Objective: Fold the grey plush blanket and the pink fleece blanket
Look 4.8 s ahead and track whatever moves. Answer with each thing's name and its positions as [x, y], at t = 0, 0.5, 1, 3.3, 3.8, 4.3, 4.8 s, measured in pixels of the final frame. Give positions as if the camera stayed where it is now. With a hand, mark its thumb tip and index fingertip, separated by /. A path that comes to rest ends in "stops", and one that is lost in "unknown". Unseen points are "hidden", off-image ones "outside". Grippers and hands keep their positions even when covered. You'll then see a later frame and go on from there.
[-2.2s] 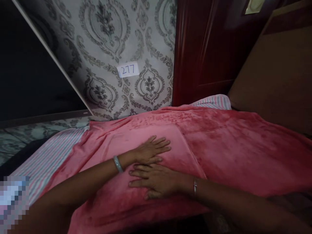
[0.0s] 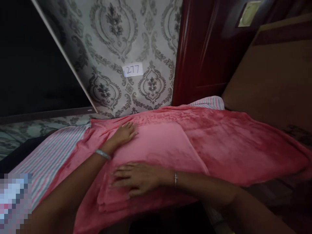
left hand: [137, 135]/[138, 126] [199, 189]/[206, 173] [198, 186]/[207, 173] [184, 188]/[192, 179] unknown
right hand: [126, 198]/[112, 188] [167, 159]/[156, 148] [161, 132]/[155, 126] [122, 169]/[110, 167] [116, 144]/[112, 142] [118, 134]/[113, 128] [163, 136]/[159, 129]

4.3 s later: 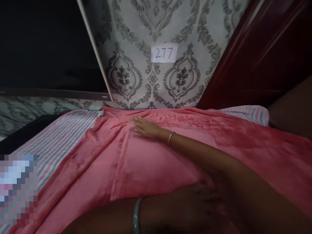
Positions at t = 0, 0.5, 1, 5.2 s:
folded pink fleece blanket: [168, 162] [168, 162] [168, 162] [188, 179]
left hand: [221, 233]/[236, 221] [218, 232]/[239, 223] [187, 208]/[190, 180] [152, 206]/[132, 161]
right hand: [132, 131]/[128, 121] [187, 144]/[181, 134] [214, 177]/[203, 156] unknown

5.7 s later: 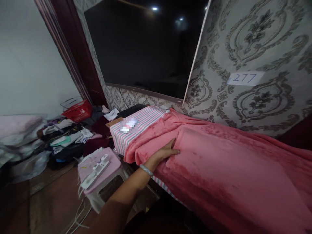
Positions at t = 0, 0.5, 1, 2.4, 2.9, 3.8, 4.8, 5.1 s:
left hand: [181, 154]/[177, 139] [201, 178]/[197, 157] [190, 177]/[195, 162] [218, 198]/[229, 183] [222, 199]/[230, 181] outside/[287, 224] [212, 173]/[215, 159] [199, 169]/[199, 157]

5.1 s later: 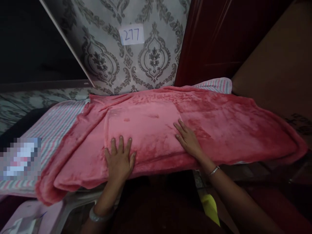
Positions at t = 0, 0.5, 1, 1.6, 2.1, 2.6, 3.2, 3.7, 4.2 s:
folded pink fleece blanket: [145, 129] [145, 129] [146, 130] [147, 131] [149, 131] [147, 129] [153, 126] [153, 131] [153, 135]
left hand: [133, 151]/[131, 140] [133, 153]/[129, 141] [157, 158]/[159, 140] [155, 157]/[159, 142] [112, 172]/[111, 157] [100, 166]/[105, 153] [67, 84]/[67, 83] unknown
right hand: [176, 135]/[173, 125] [187, 133]/[189, 124] unknown

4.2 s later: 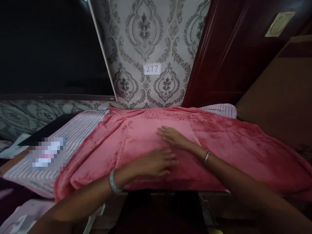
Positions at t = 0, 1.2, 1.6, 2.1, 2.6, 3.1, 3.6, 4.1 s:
right hand: [164, 137]/[157, 132] [158, 130]/[155, 123] [140, 142]/[133, 136] [142, 130]/[139, 125] [133, 146]/[126, 140] [128, 130]/[125, 129] [127, 126]/[125, 120] [170, 141]/[164, 134]

